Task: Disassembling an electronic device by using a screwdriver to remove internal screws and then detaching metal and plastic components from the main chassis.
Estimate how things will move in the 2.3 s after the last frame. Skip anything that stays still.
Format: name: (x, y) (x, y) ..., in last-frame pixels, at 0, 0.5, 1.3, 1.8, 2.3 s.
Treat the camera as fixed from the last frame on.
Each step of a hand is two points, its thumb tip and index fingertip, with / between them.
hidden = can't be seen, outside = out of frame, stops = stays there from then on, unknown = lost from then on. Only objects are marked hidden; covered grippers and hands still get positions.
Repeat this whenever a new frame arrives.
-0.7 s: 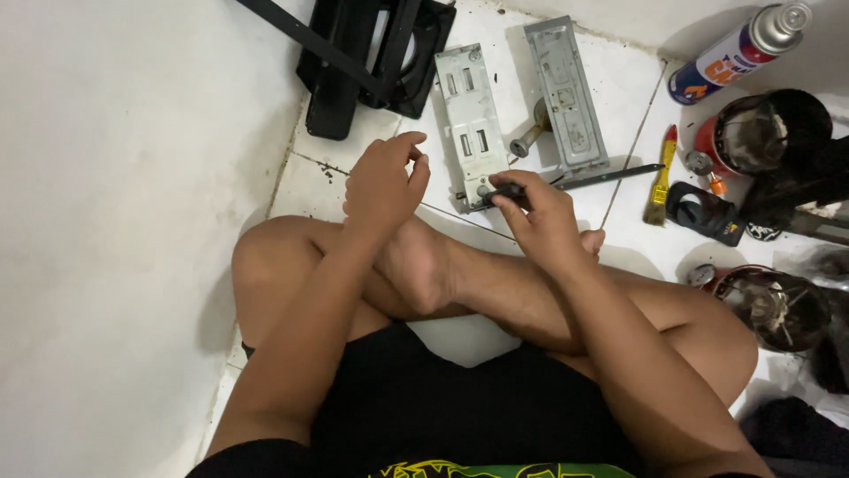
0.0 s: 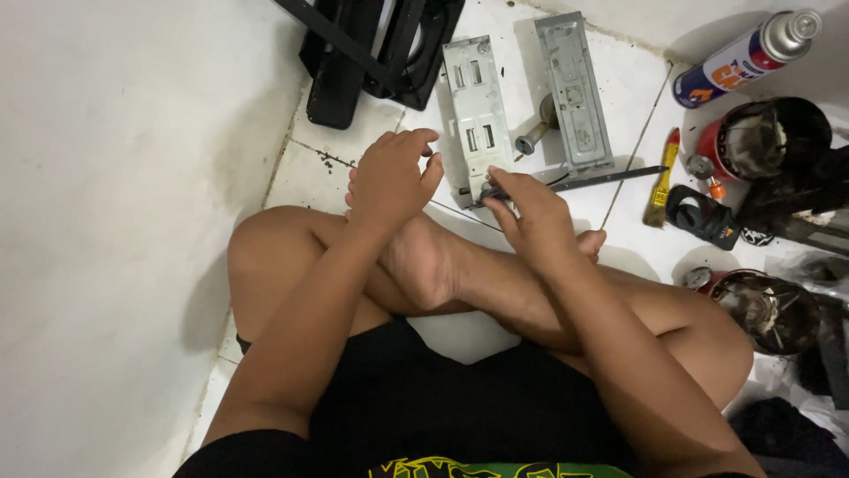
short black screwdriver: (497, 193) (490, 194) (516, 195) (507, 196) (506, 198)
left hand: (440, 153)/(435, 136) (439, 152)/(436, 136) (473, 144)/(442, 165) (485, 135)/(469, 160) (484, 137)/(472, 159)
right hand: (484, 199)/(490, 170) (480, 194)/(480, 172) (501, 201)/(509, 185) (501, 203)/(499, 186) (502, 198)/(491, 184)

